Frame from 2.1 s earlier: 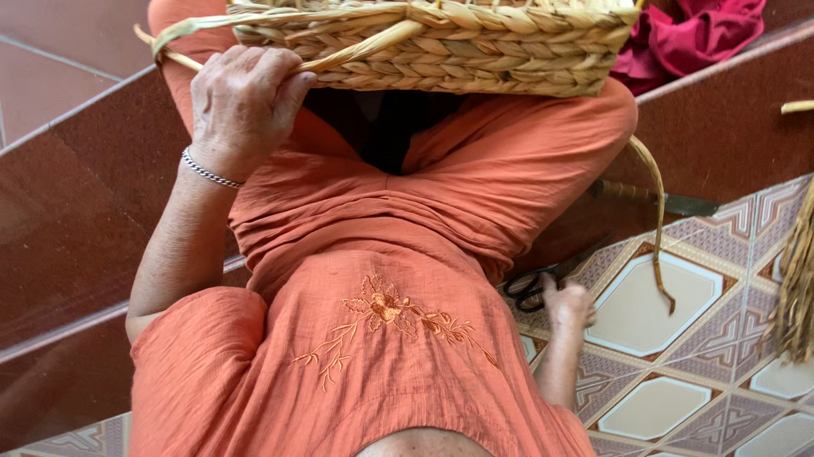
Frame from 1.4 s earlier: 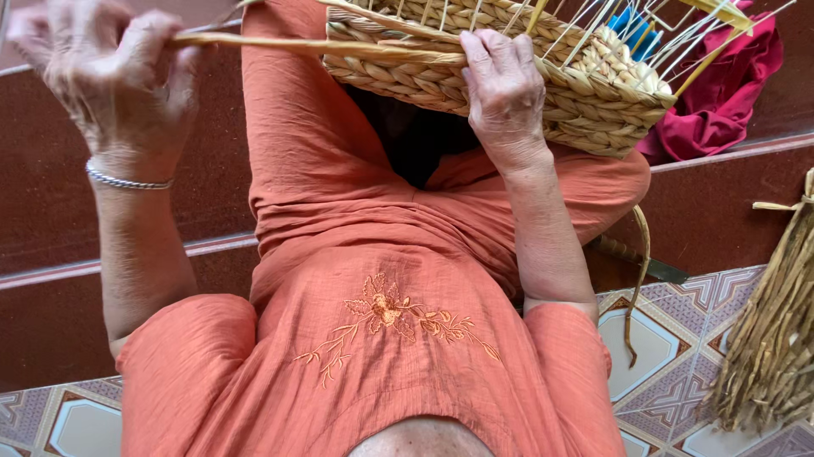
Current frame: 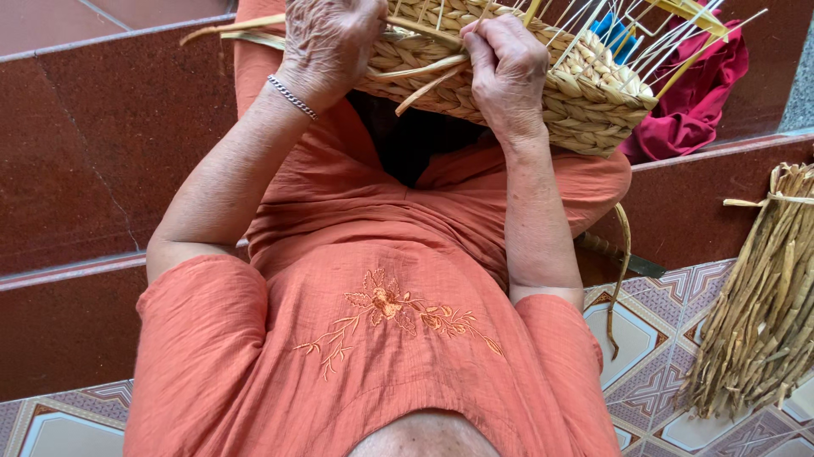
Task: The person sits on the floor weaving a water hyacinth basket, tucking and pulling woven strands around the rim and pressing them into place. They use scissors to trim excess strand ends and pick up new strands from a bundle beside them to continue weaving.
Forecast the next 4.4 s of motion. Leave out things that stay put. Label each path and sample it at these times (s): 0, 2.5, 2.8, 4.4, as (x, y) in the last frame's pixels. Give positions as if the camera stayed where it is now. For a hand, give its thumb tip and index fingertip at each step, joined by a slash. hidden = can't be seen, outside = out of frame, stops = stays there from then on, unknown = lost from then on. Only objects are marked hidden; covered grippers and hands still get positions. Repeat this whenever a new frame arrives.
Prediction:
woven water hyacinth basket: (502, 76) (504, 74) (486, 82) outside
right hand: (468, 35)/(466, 34) (448, 13)/(451, 22) (547, 55)/(552, 49) outside

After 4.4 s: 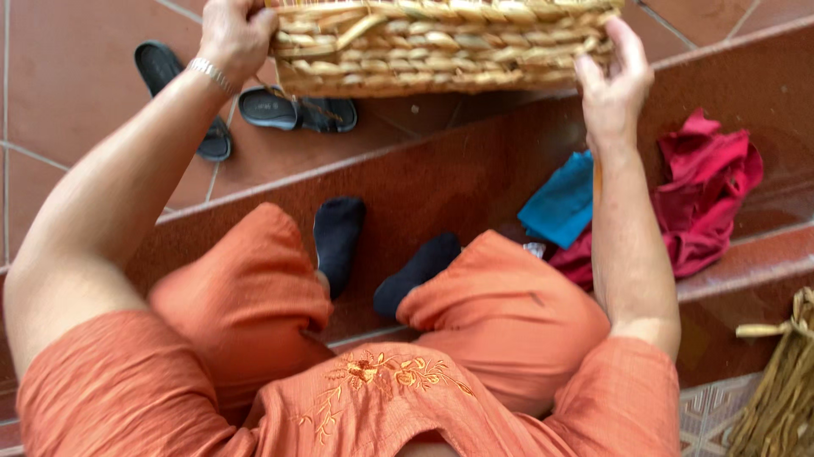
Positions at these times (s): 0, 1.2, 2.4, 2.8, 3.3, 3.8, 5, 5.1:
woven water hyacinth basket: (439, 44) (415, 56) (460, 34) stops
single long hyacinth strand: (632, 421) (632, 421) (632, 421) (632, 421) (632, 421) (632, 421) (659, 390) (653, 380)
left hand: outside (420, 118)/(416, 114) outside outside outside outside unknown
right hand: (582, 51)/(615, 6) (594, 305)/(591, 295) outside unknown

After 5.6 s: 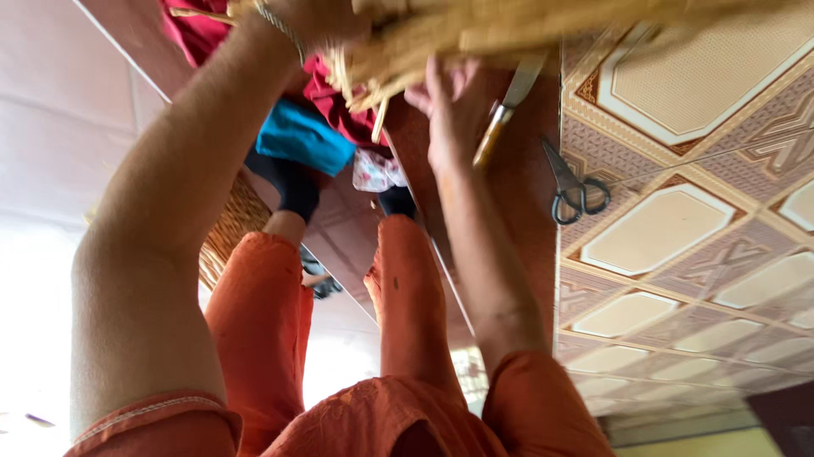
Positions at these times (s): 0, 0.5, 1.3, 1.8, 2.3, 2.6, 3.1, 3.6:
woven water hyacinth basket: (232, 228) (232, 228) (232, 228) (232, 228) (232, 228) (232, 228) (232, 228) (187, 204)
tied bundle of dried hyacinth stalks: (534, 28) (584, 88) outside stops
single long hyacinth strand: (388, 99) (476, 151) (534, 83) (498, 34) (412, 136) (344, 296) (336, 289) (305, 267)
left hand: (351, 63)/(335, 35) (367, 118)/(351, 80) (278, 256)/(264, 250) (292, 312)/(276, 309) (299, 359)/(296, 357) (353, 322)/(329, 313) (285, 318)/(283, 311) (225, 266)/(228, 262)
right hand: (434, 51)/(448, 47) (468, 149)/(480, 133) (485, 110)/(500, 90) (452, 68)/(462, 55) (425, 126)/(419, 124) (354, 268)/(348, 269) (286, 272)/(296, 267) (120, 173)/(74, 117)

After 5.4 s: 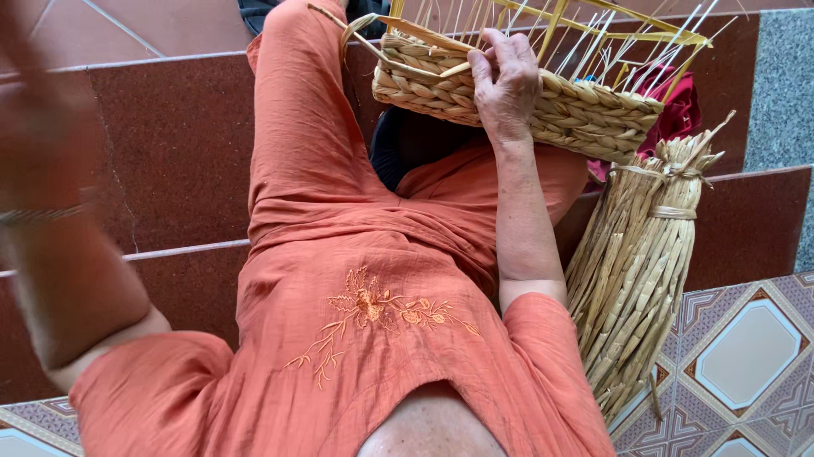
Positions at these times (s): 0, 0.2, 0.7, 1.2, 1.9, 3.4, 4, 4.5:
single long hyacinth strand: (420, 34) (161, 71) (387, 79) (325, 38) (297, 65) (330, 64) (343, 61) (336, 60)
left hand: (80, 26)/(66, 29) (334, 82)/(322, 67) (379, 84)/(363, 87) (268, 43)/(261, 32) (397, 50)/(395, 40) (429, 55)/(426, 32) (451, 74)/(441, 64) (427, 104)/(422, 81)
right hand: (472, 51)/(482, 34) (476, 48)/(480, 48) (489, 56)/(490, 64) (490, 58)/(508, 43) (471, 61)/(466, 52) (463, 68)/(466, 66) (461, 88)/(468, 84) (465, 61)/(488, 30)

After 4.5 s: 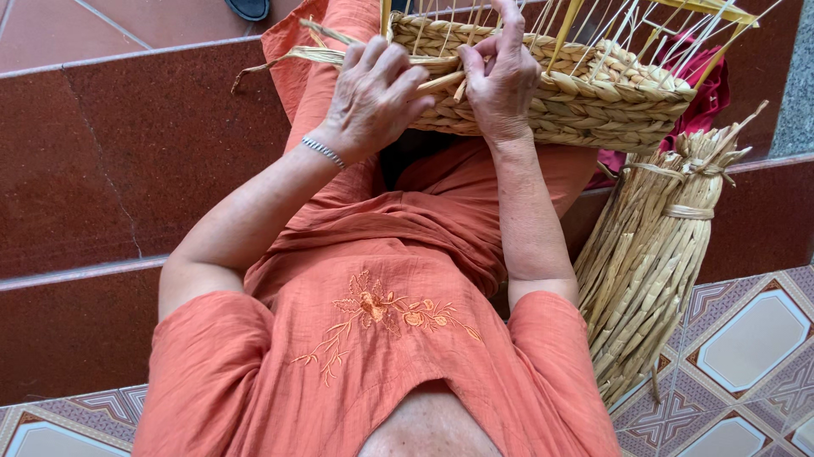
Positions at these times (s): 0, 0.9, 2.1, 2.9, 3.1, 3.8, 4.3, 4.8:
single long hyacinth strand: (324, 56) (395, 65) (313, 107) (360, 133) (358, 134) (388, 127) (381, 77) (342, 71)
left hand: (425, 102)/(419, 78) (383, 52)/(396, 40) (436, 47)/(430, 48) (391, 58)/(388, 26) (391, 71)/(377, 62) (377, 114)/(359, 115) (362, 76)/(348, 73) (426, 34)/(429, 16)
right hand: (467, 50)/(492, 15) (458, 65)/(463, 54) (457, 51)/(456, 45) (456, 73)/(444, 50) (453, 52)/(458, 53) (457, 47)/(474, 32) (450, 80)/(444, 58) (457, 58)/(450, 49)

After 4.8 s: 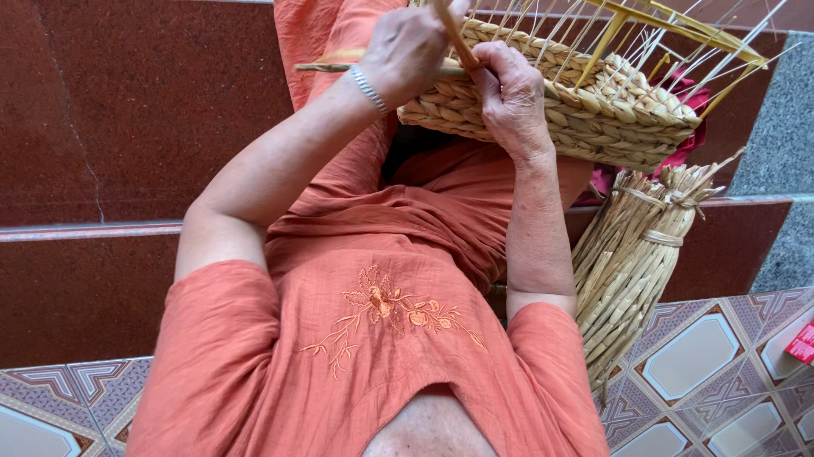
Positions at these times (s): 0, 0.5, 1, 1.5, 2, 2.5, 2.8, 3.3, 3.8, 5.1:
woven water hyacinth basket: (549, 95) (549, 98) (549, 98) (549, 96) (551, 89) (551, 87) (555, 92) (562, 108) (546, 115) (533, 117)
single long hyacinth strand: (350, 56) (339, 70) (338, 40) (402, 66) (325, 41) (423, 84) stops
left hand: (441, 33)/(448, 16) (422, 3)/(433, 27) (430, 78)/(430, 28) (386, 54)/(376, 64) (441, 2)/outside (446, 8)/(438, 7) outside/(452, 2) outside (472, 0)/(468, 3) outside
right hand: (474, 66)/(469, 55) (474, 51)/(470, 48) (462, 59)/(456, 56) (466, 42)/(470, 54) (465, 48)/(486, 24) (468, 22)/(466, 8) outside unknown

